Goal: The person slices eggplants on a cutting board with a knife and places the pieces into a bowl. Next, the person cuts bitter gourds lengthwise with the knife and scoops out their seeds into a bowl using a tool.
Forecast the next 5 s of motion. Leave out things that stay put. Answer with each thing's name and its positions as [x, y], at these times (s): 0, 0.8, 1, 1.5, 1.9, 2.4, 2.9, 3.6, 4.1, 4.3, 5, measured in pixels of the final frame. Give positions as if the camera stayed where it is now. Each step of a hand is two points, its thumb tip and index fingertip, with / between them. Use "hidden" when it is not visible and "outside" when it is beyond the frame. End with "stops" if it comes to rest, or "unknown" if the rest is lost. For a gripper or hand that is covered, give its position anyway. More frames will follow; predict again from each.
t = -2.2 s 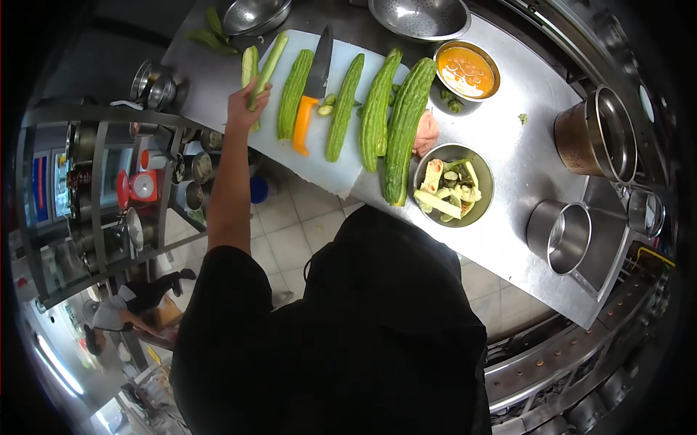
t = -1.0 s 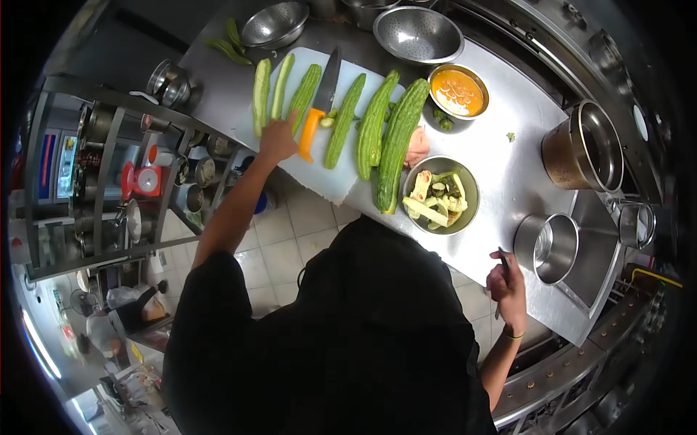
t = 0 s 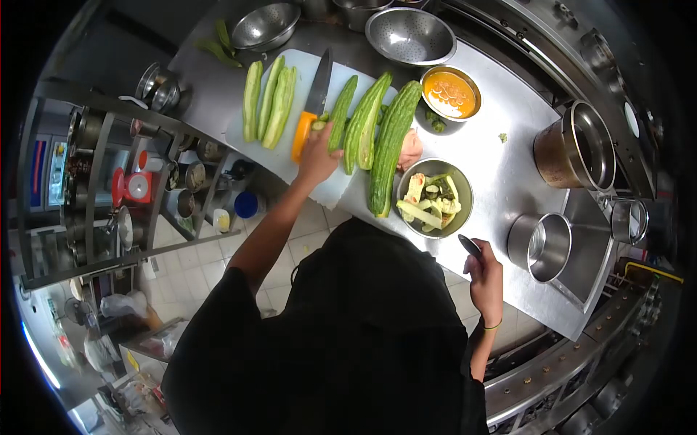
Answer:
slender bitter gourd half: [340, 115] [322, 113] [338, 100] [482, 136] [488, 156] [493, 149] [492, 157] [492, 159] [487, 147] [493, 150] [497, 145]
metal spoon: [473, 249] [471, 240] [464, 195] [527, 173] [512, 194] [505, 193] [508, 198] [505, 198] [487, 199] stops
left hand: [339, 153]/[330, 121] [306, 138]/[315, 125] [326, 139]/[326, 111] [454, 167]/[472, 135] [458, 171]/[478, 151] [463, 166]/[481, 144] [472, 162]/[476, 157] [470, 161]/[476, 157] [471, 147]/[475, 144] [468, 147]/[478, 146] [466, 145]/[471, 141]
right hand: [474, 257]/[472, 242] [472, 244]/[470, 235] [472, 195]/[476, 200] [512, 161]/[511, 157] [504, 176]/[502, 175] [493, 177]/[492, 172] [494, 181]/[492, 177] [486, 178]/[489, 176] [470, 181]/[472, 178] stops

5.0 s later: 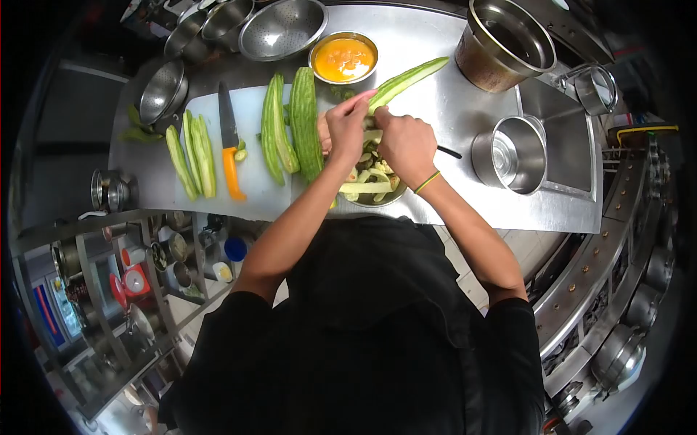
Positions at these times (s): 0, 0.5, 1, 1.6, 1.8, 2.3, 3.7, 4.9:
slender bitter gourd half: [402, 83] [367, 67] [334, 118] [356, 111] [360, 105] [395, 97] [213, 143] [213, 143]
long bitter gourd half: [269, 129] [269, 129] [269, 129] [269, 129] [269, 129] [269, 129] [247, 132] [412, 80]
metal spoon: [414, 139] [402, 155] [427, 111] [408, 106] [407, 120] [407, 151] [393, 147] [452, 116]
left hand: [364, 101]/[370, 93] [342, 99]/[345, 79] [241, 113]/[307, 95] [334, 147]/[336, 122] [339, 140]/[343, 123] [358, 114]/[362, 106] [247, 166]/[247, 147] [379, 128]/[381, 91]
right hand: [386, 135]/[384, 125] [389, 163]/[409, 155] [430, 110]/[414, 103] [387, 104]/[384, 100] [386, 118]/[384, 114] [375, 137]/[374, 133] [395, 145]/[401, 143] [416, 100]/[420, 102]

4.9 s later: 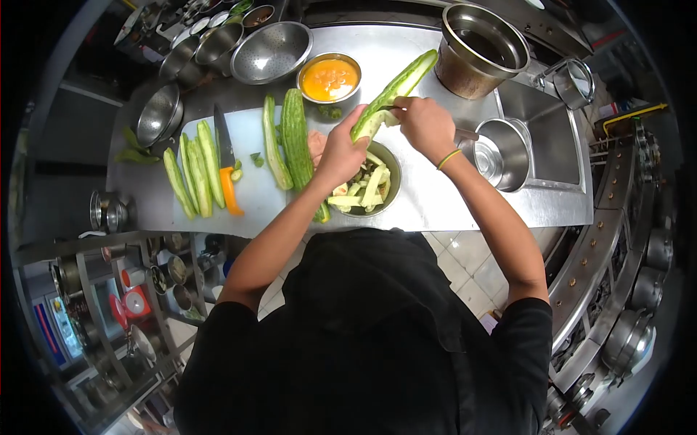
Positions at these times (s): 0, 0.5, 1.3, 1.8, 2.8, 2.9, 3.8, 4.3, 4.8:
long bitter gourd half: [392, 94] [391, 93] [375, 90] [375, 87] [325, 164] [307, 171] [339, 141] [352, 125] [357, 108]
metal spoon: [430, 123] [407, 140] [411, 116] [383, 136] [397, 115] [379, 124] [394, 147] [409, 135] [401, 132]
left hand: [364, 140]/[363, 106] [359, 131]/[363, 100] [344, 111]/[348, 101] [335, 109]/[337, 98] [316, 173]/[335, 145] [287, 185]/[314, 157] [343, 162]/[337, 127] [357, 139]/[354, 112] [345, 135]/[342, 116]
right hand: [396, 111]/[400, 112] [382, 129]/[380, 127] [387, 107]/[385, 104] [354, 136]/[355, 131] [381, 125]/[373, 113] [381, 126]/[368, 113] [362, 145]/[363, 142] [379, 127]/[383, 129] [374, 123]/[375, 124]

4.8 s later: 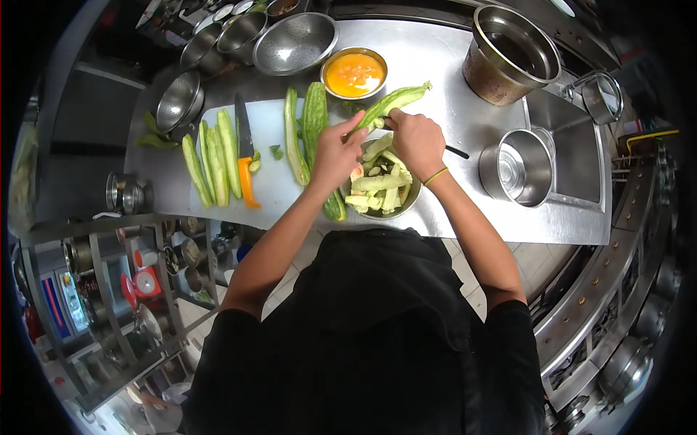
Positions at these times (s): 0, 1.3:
left hand: [366, 137]/[365, 116] [367, 115]/[371, 101]

